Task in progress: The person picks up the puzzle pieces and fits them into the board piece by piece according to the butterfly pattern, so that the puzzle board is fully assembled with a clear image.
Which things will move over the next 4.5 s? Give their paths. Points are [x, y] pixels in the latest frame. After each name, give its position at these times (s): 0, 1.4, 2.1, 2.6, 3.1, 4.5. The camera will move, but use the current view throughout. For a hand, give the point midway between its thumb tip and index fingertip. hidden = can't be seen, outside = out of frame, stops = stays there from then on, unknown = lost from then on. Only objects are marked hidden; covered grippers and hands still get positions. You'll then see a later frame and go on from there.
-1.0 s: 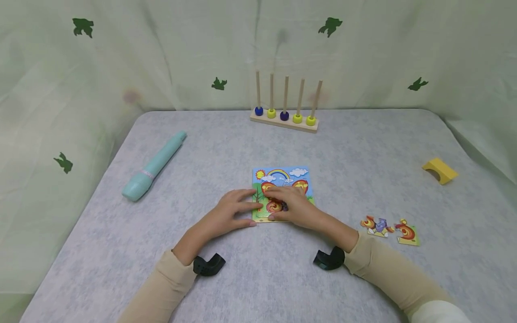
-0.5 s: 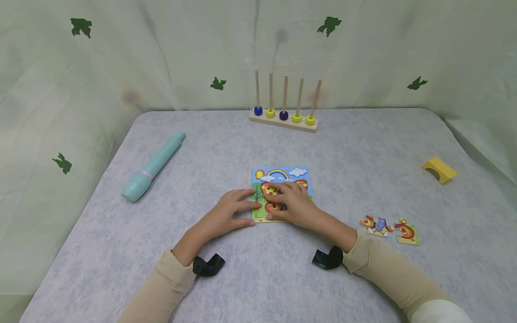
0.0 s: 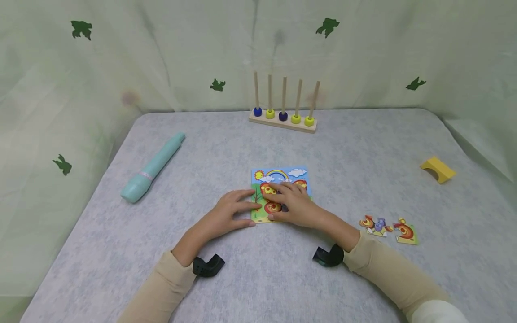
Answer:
purple butterfly body puzzle piece: [376, 225] [376, 225] [375, 226] [362, 217] [304, 204] [282, 208]
right hand: [258, 203] [363, 217] [361, 228] [347, 219] [292, 206] [270, 209]

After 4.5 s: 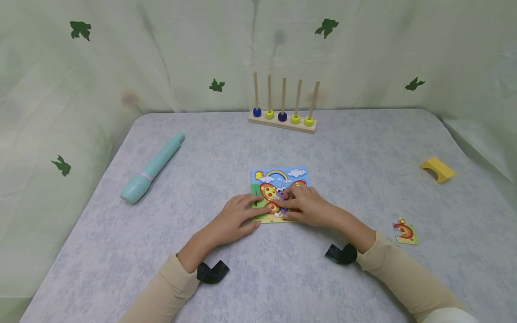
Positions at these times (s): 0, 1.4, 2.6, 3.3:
red wing corner puzzle piece: [405, 231] [405, 231] [361, 208] [300, 208]
left hand: [257, 217] [258, 217] [258, 217] [270, 216]
right hand: [270, 209] [391, 223] [350, 211] [291, 208]

